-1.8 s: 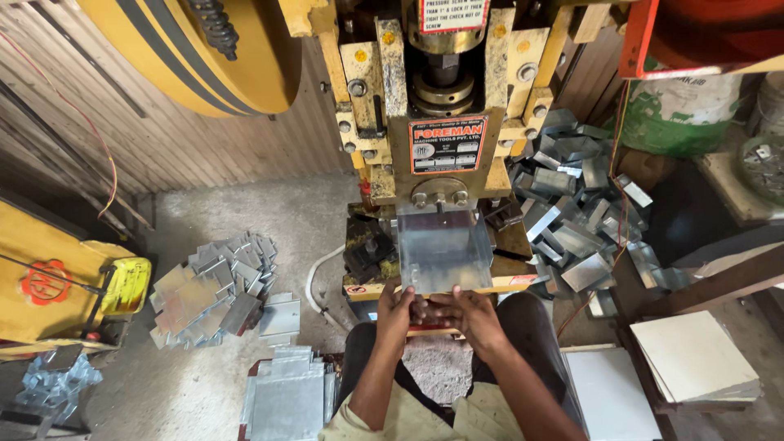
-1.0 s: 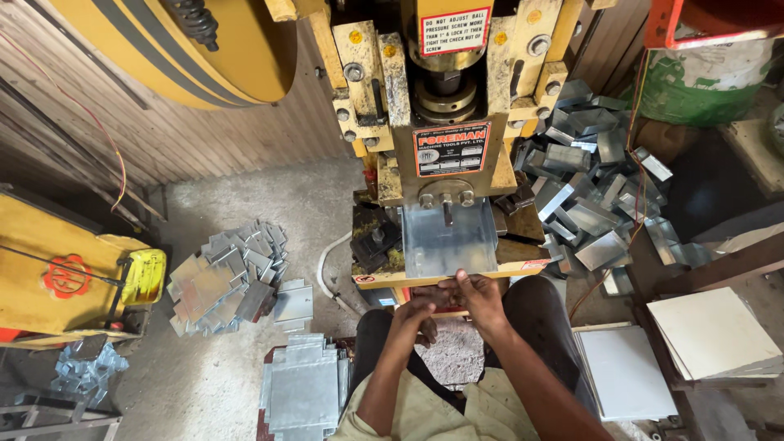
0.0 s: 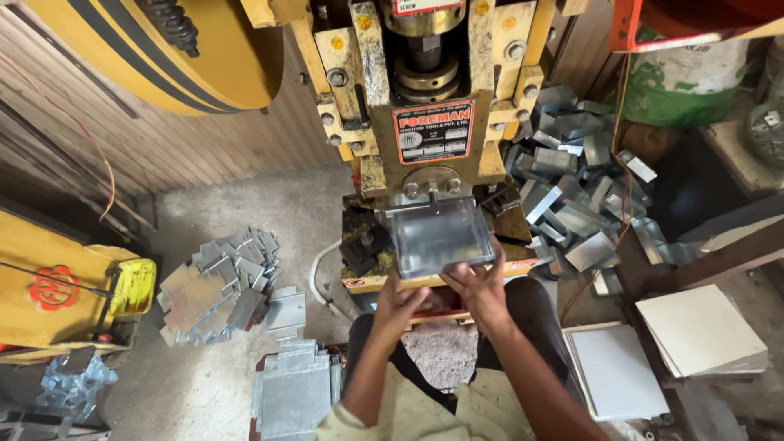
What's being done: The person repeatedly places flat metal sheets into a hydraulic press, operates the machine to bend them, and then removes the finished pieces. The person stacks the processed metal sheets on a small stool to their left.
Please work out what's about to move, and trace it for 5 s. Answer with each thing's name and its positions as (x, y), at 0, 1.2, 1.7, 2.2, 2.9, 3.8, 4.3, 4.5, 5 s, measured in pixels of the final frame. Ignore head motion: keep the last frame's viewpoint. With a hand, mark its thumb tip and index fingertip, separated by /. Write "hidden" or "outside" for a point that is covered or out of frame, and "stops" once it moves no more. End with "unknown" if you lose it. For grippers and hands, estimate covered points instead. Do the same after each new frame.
notched metal sheet: (440, 238) (436, 243) (547, 297) hidden hidden hidden hidden hidden hidden
notched metal sheet: (295, 397) (295, 397) (295, 397) (295, 397) (275, 406) (413, 298) (437, 259) (439, 258) (448, 239)
left hand: (419, 283)/(397, 260) (415, 272)/(385, 242) (395, 378)/(393, 351) (328, 409)/(290, 393) (299, 412)/(245, 412) (374, 305)/(375, 293) (394, 281)/(401, 276) (393, 280)/(401, 277) (371, 272)/(405, 273)
right hand: (461, 268)/(490, 239) (455, 253)/(478, 227) (602, 322)/(580, 324) unknown

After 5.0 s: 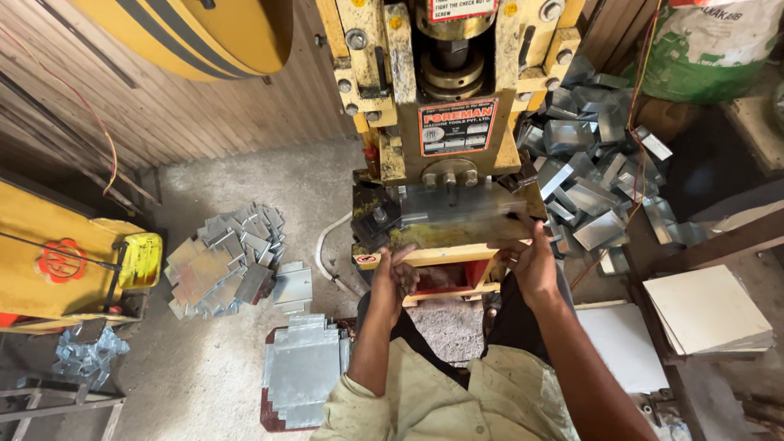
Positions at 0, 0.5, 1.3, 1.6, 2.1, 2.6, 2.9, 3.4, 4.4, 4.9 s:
notched metal sheet: (463, 211) (475, 209) (457, 232) (450, 226) (456, 214) (480, 225) (470, 229) (446, 226) (447, 204) (458, 254)
left hand: (382, 246)/(415, 247) (418, 269)/(455, 256) (417, 272)/(418, 261) (409, 262)/(415, 253) (379, 253)/(412, 253) (413, 262)/(443, 274) (420, 261)/(421, 256) (416, 263)/(414, 253) (442, 234)/(450, 250) (400, 246)/(422, 248)
right hand: (538, 227)/(511, 223) (503, 259)/(497, 251) (515, 258)/(517, 236) (505, 253)/(506, 231) (532, 226)/(505, 225) (496, 245)/(497, 239) (478, 260)/(482, 252) (459, 260)/(446, 269) (481, 251)/(466, 255) (503, 235)/(489, 224)

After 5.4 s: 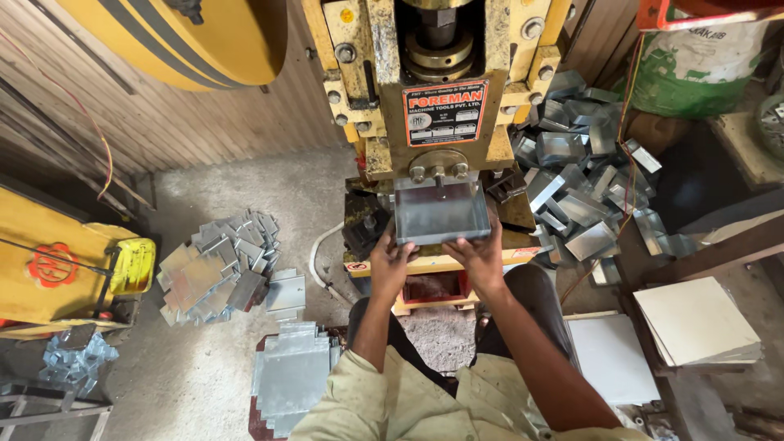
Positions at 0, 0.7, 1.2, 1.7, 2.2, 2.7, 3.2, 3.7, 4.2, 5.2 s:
notched metal sheet: (441, 211) (443, 214) (509, 270) hidden hidden hidden hidden hidden hidden hidden
notched metal sheet: (293, 380) (293, 380) (293, 380) (293, 380) (287, 381) (288, 383) (289, 387) (241, 365) (435, 292) (449, 245)
left hand: (412, 244)/(398, 221) (421, 250)/(391, 216) (435, 352)/(434, 319) (310, 358)/(287, 344) (306, 386)/(257, 379) (330, 391)/(287, 372) (336, 387)/(304, 369) (205, 391)/(199, 381) (376, 321)/(387, 310) (410, 280)/(410, 273)
right hand: (459, 242)/(486, 214) (468, 228)/(484, 204) (582, 280)/(554, 269) (600, 214)/(576, 223) (425, 308)/(406, 320) (420, 312)/(404, 319) (424, 313)/(408, 319) (419, 311)/(408, 320) (494, 280)/(458, 303) (502, 261)/(501, 244)

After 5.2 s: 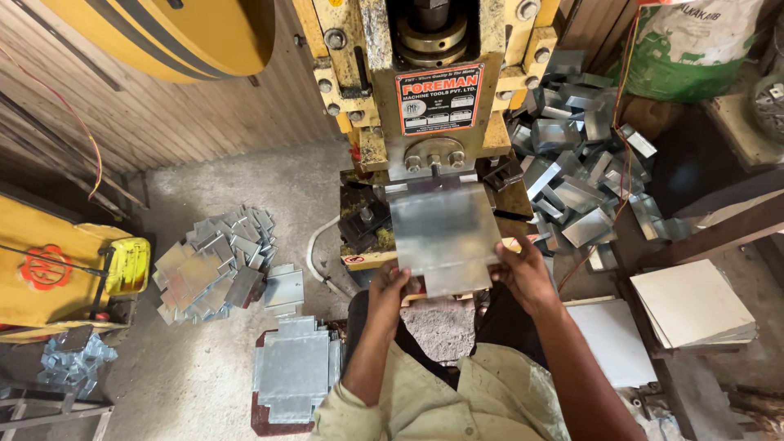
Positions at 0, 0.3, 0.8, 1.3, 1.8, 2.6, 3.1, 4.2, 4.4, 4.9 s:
notched metal sheet: (445, 233) (445, 228) (447, 201) (449, 223) (445, 224) (451, 202) (474, 207) (436, 216) (436, 198) (462, 251)
left hand: (407, 269)/(407, 261) (400, 259)/(405, 251) (373, 247)/(403, 244) (427, 266)/(431, 244) (405, 261)/(408, 253) (379, 243)/(408, 244) (413, 247)/(431, 241) (421, 272)/(426, 267) (428, 235)/(438, 245) (400, 232)/(419, 245)
right hand: (499, 248)/(498, 231) (495, 239)/(496, 220) (519, 211)/(498, 211) (470, 309)/(456, 283) (499, 251)/(502, 228) (527, 216)/(503, 217) (499, 228)/(502, 216) (455, 249)/(447, 249) (468, 248)/(459, 246) (515, 216)/(490, 214)

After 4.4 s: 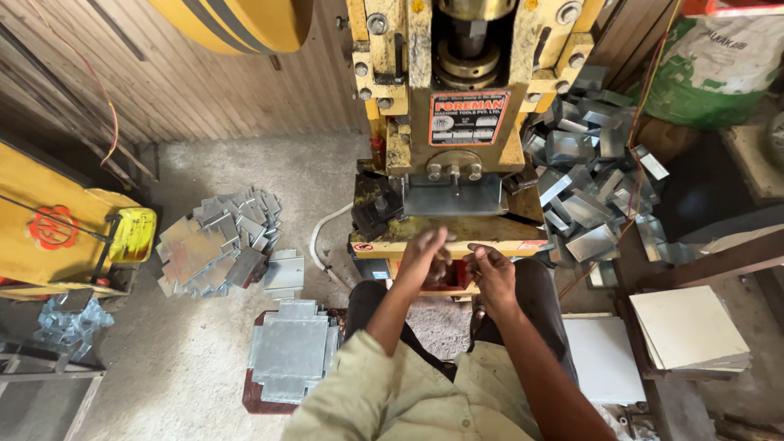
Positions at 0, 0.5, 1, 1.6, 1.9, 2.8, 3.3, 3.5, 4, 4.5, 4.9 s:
notched metal sheet: (453, 196) (474, 252) (453, 197) (454, 194) (448, 195) hidden hidden hidden hidden hidden hidden
notched metal sheet: (290, 349) (290, 349) (290, 349) (290, 349) (290, 349) (290, 349) (288, 349) (284, 350) (281, 349) (290, 335) (276, 255)
left hand: (442, 232)/(450, 244) (415, 226)/(432, 241) (420, 230)/(416, 216) (423, 222)/(401, 205) (419, 236)/(404, 207) (335, 351)/(316, 331) (309, 358)/(262, 338) (302, 357)/(256, 342) (344, 355)/(320, 318) (293, 334)/(271, 317) (266, 304)/(255, 293)
right hand: (479, 249)/(470, 247) (531, 222)/(505, 217) (473, 228)/(502, 200) (473, 220)/(510, 197) (489, 219)/(504, 200) unknown

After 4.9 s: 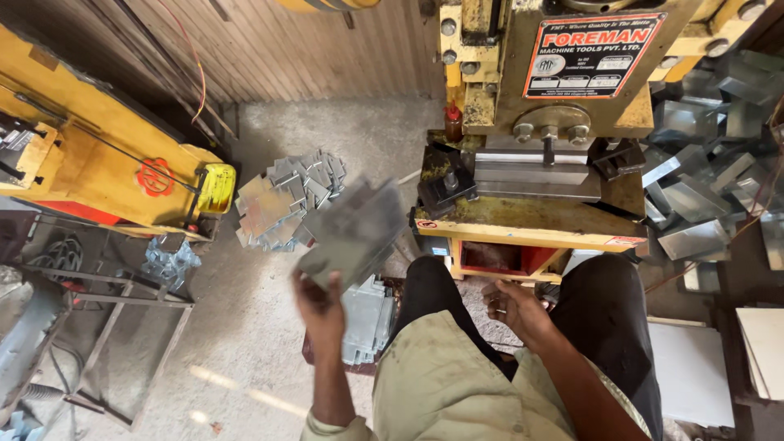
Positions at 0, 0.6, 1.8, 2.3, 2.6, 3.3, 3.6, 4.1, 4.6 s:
notched metal sheet: (353, 235) (559, 232) (569, 202) (540, 209) (563, 218) (564, 198) (563, 203) (561, 195) (578, 208)
left hand: (335, 279)/(325, 267) (477, 260)/(482, 232) (466, 227)/(499, 231) (532, 263)/(517, 246) (505, 247)/(503, 231) (483, 232)/(490, 225) (477, 226)/(490, 225) (492, 227)/(513, 222) (506, 240)/(499, 226)
right hand: (504, 281)/(491, 292) (611, 273)/(595, 266) (635, 207)/(613, 200) (592, 307)/(569, 284) (629, 241)/(624, 234) (632, 224)/(598, 220) (636, 222)/(597, 220) (616, 206)/(608, 205) (569, 243)/(564, 239)

